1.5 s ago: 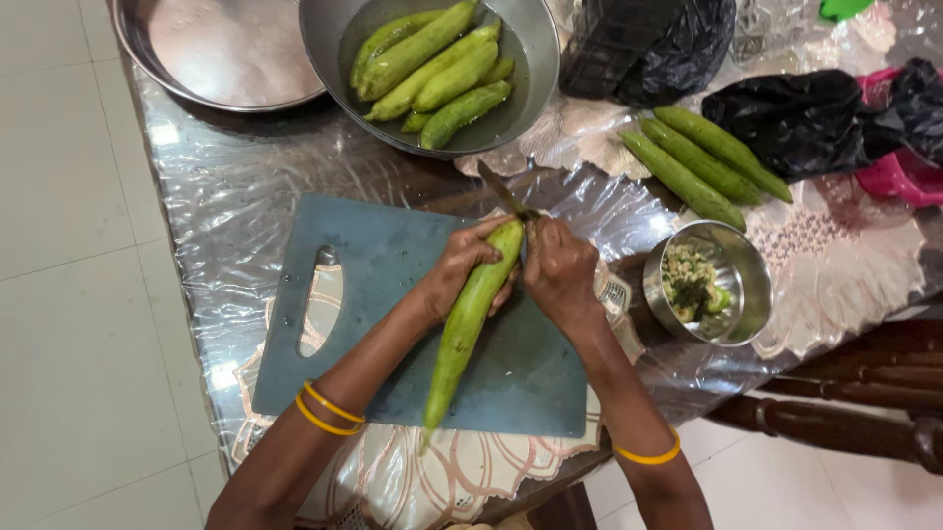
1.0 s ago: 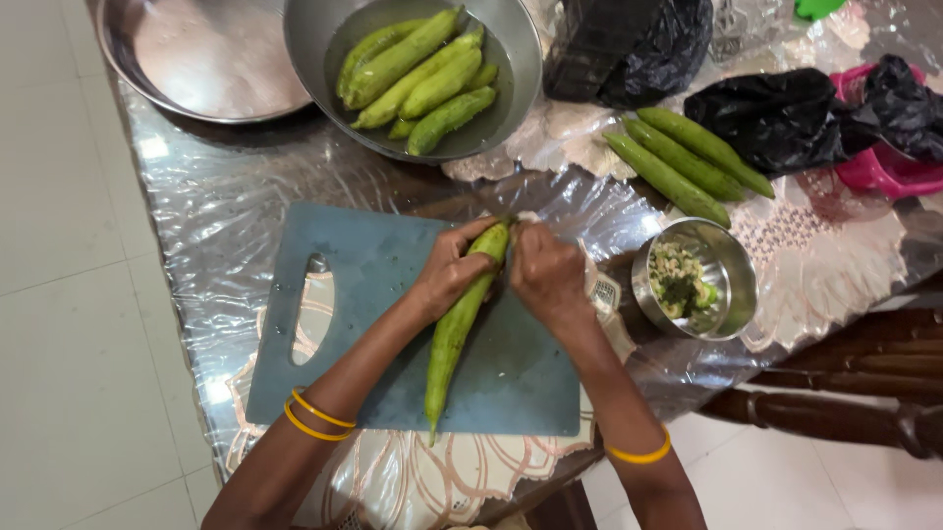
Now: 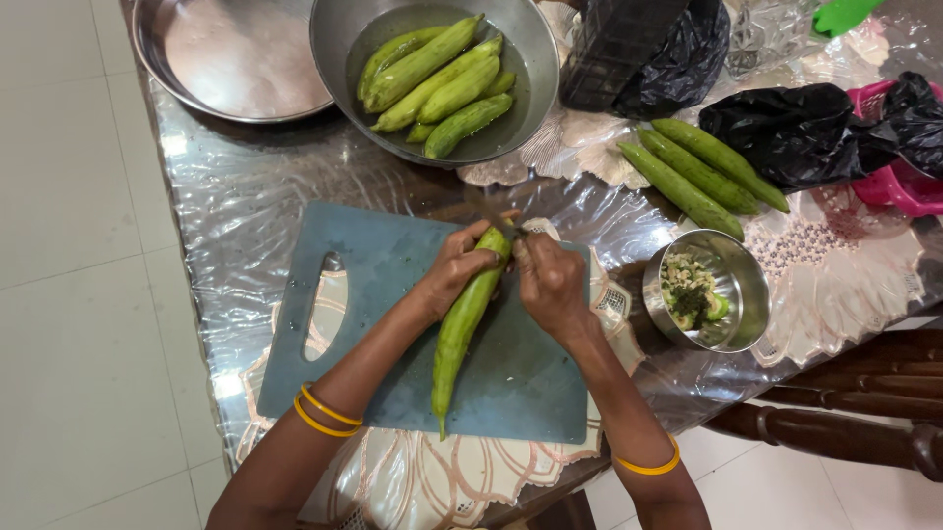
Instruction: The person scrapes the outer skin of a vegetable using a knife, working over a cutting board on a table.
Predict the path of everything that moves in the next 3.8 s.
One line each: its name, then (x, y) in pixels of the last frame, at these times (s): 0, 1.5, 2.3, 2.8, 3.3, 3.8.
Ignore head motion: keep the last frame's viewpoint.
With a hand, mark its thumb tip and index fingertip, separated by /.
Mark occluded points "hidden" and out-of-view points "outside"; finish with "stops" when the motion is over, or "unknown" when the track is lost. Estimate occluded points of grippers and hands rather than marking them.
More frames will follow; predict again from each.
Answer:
knife with orange handle: (517, 236) (523, 224) (519, 238) (518, 237) (529, 222) (533, 221)
left hand: (491, 260)/(516, 216) (508, 268)/(514, 220) (509, 268)/(521, 239) (505, 263)/(512, 218) (507, 268)/(511, 209) (506, 270)/(521, 223)
right hand: (520, 243)/(524, 247) (530, 235)/(535, 230) (521, 249)/(522, 245) (526, 251)/(528, 248) (536, 242)/(537, 230) (539, 233)/(540, 232)

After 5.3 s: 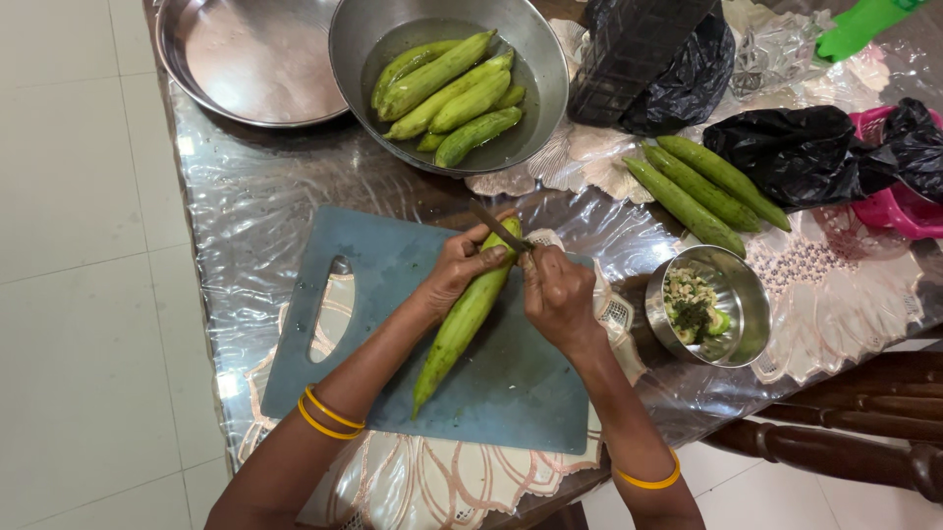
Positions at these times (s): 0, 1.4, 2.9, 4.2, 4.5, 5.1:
long green gourd: (466, 314) (473, 325) (462, 339) (564, 425) stops
knife with orange handle: (525, 249) (540, 232) (549, 234) (685, 308) (701, 328) (660, 340)
left hand: (502, 253)/(509, 216) (509, 282)/(531, 234) (489, 293)/(541, 250) (640, 366)/(630, 280) (648, 367)/(660, 297) (618, 383)/(620, 313)
right hand: (528, 257)/(531, 258) (548, 245)/(551, 246) (550, 242)/(558, 250) (689, 319)/(672, 301) (707, 337)/(694, 323) (737, 296)/(722, 289)

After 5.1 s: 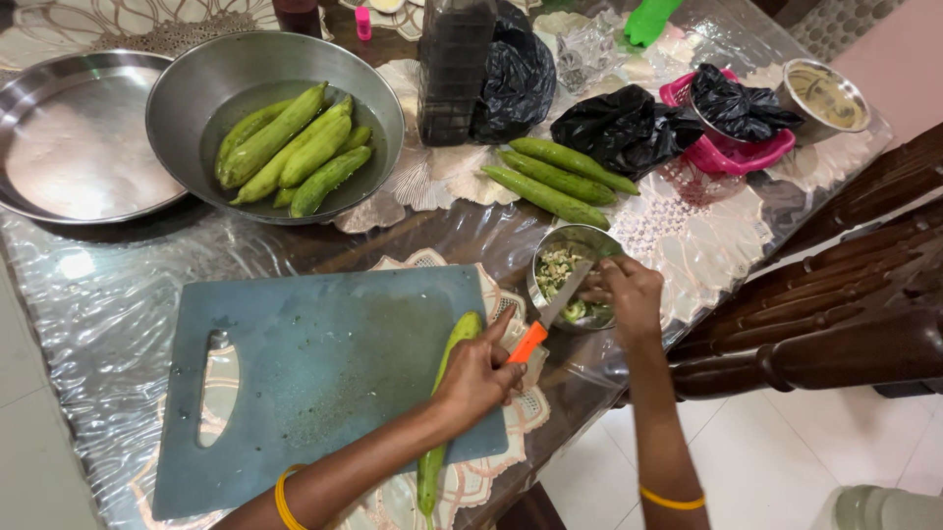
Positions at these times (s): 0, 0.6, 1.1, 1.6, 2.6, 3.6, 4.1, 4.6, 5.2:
long green gourd: (443, 397) (443, 397) (443, 397) (443, 397) (374, 382) (357, 370) (357, 368) (363, 367) (366, 364)
knife with orange handle: (547, 319) (536, 291) (546, 308) (554, 313) (443, 295) (423, 322) (425, 321) (442, 296) (452, 279)
left hand: (521, 371)/(508, 306) (521, 334)/(513, 282) (534, 347)/(522, 274) (463, 383)/(515, 358) (395, 370)/(389, 336) (386, 371)/(374, 314) (384, 375)/(374, 315) (385, 371)/(374, 316) (381, 367)/(379, 316)
right hand: (605, 261)/(593, 258) (600, 272)/(608, 270) (556, 303)/(547, 302) (559, 303)/(545, 308) (448, 303)/(437, 278) (432, 334)/(436, 331) (432, 330)/(438, 325) (454, 318)/(449, 308) (461, 290)/(464, 290)

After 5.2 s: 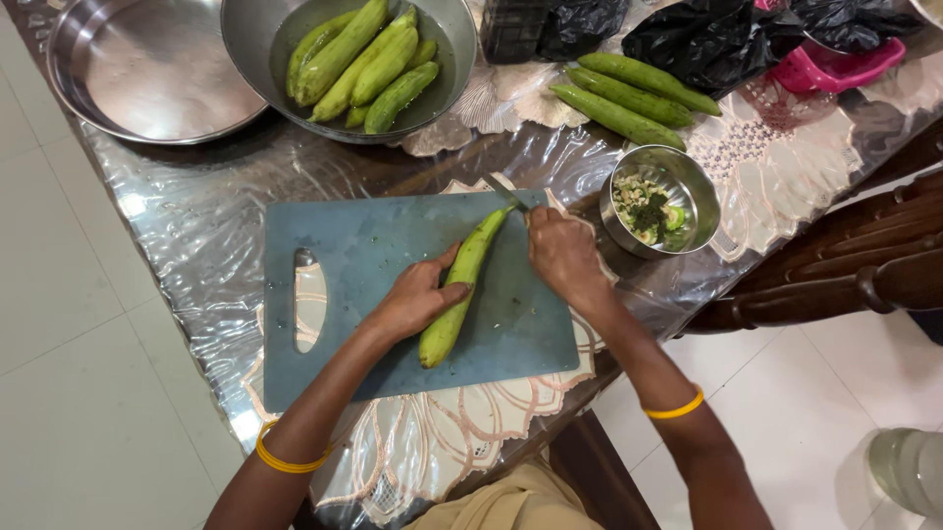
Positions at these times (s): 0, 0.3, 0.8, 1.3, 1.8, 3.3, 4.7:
knife with orange handle: (526, 212) (508, 235) (495, 260) (492, 247) (500, 239) (496, 214) (496, 234)
left hand: (459, 293)/(451, 247) (482, 304)/(451, 246) (460, 310)/(446, 250) (452, 308)/(443, 251) (452, 303)/(445, 253) (452, 301)/(440, 283) (450, 298)/(437, 286)
right hand: (536, 223)/(538, 224) (515, 249)/(520, 246) (509, 270)/(510, 266) (504, 258)/(511, 258) (515, 257)/(512, 246) (511, 231)/(512, 222) (494, 243)/(507, 249)

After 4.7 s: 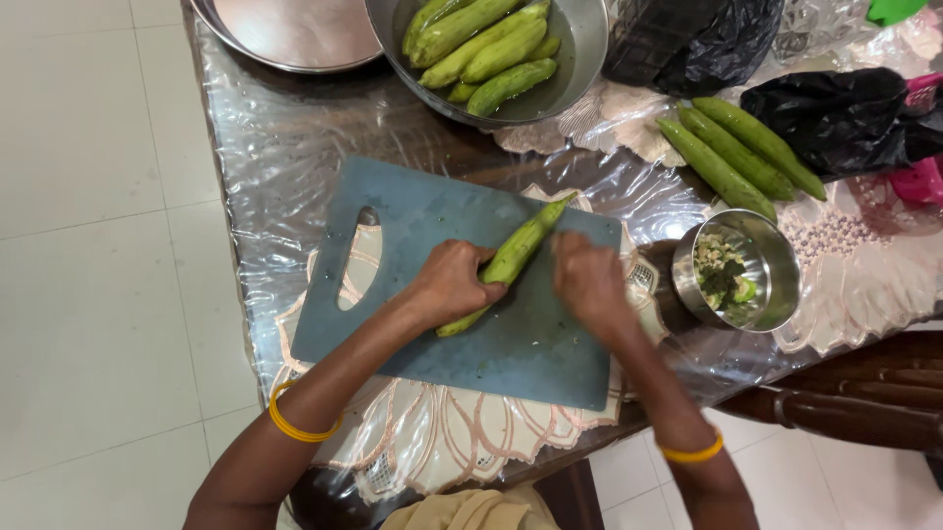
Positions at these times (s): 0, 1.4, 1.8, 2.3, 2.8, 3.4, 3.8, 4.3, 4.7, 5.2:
long green gourd: (505, 268) (496, 258) (495, 257) (501, 255) (498, 258) (498, 259) (498, 256) (512, 260) (495, 245) (497, 245)
knife with orange handle: (560, 236) (553, 234) (576, 207) (565, 221) (537, 258) (518, 271) (533, 251) (572, 216) (573, 212) (565, 212)
left hand: (500, 288)/(489, 270) (490, 268)/(501, 264) (489, 266)/(500, 265) (492, 266)/(499, 263) (490, 267)/(499, 266) (495, 271)/(488, 270) (492, 271)/(500, 256) (507, 297)/(490, 240) (465, 271)/(479, 220) (480, 268)/(474, 226)
right hand: (555, 244)/(567, 253) (562, 254)/(564, 249) (577, 216)/(584, 224) (571, 235)/(577, 245) (557, 271)/(555, 261) (524, 282)/(534, 280) (541, 259)/(551, 261) (576, 231)/(582, 228) (571, 219)/(581, 226) (577, 234)/(578, 222)

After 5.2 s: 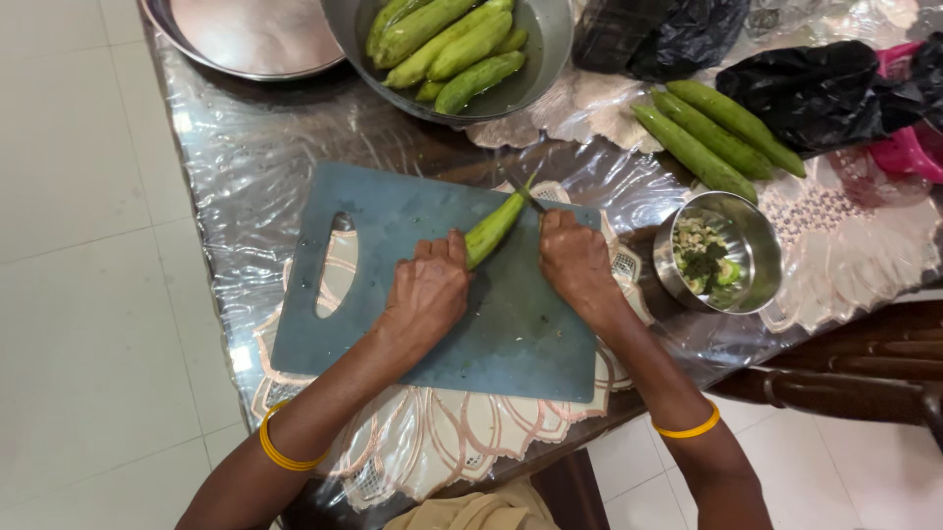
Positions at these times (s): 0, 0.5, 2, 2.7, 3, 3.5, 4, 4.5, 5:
knife with orange handle: (542, 212) (544, 204) (515, 236) (544, 213) (542, 224) (557, 214) (554, 208) (556, 199) (525, 242)
left hand: (459, 272)/(450, 230) (466, 271)/(450, 254) (462, 284)/(445, 245) (467, 291)/(448, 245) (453, 301)/(436, 264) (444, 292)/(445, 272) (442, 284)/(447, 251) (452, 292)/(442, 264) (467, 286)/(450, 240)
right hand: (555, 233)/(556, 221) (556, 228)/(555, 221) (521, 254)/(531, 258) (550, 230)/(558, 228) (541, 231)/(552, 240) (557, 227)/(567, 228) (565, 231)/(566, 221) (565, 221)/(567, 216) (523, 254)/(531, 254)

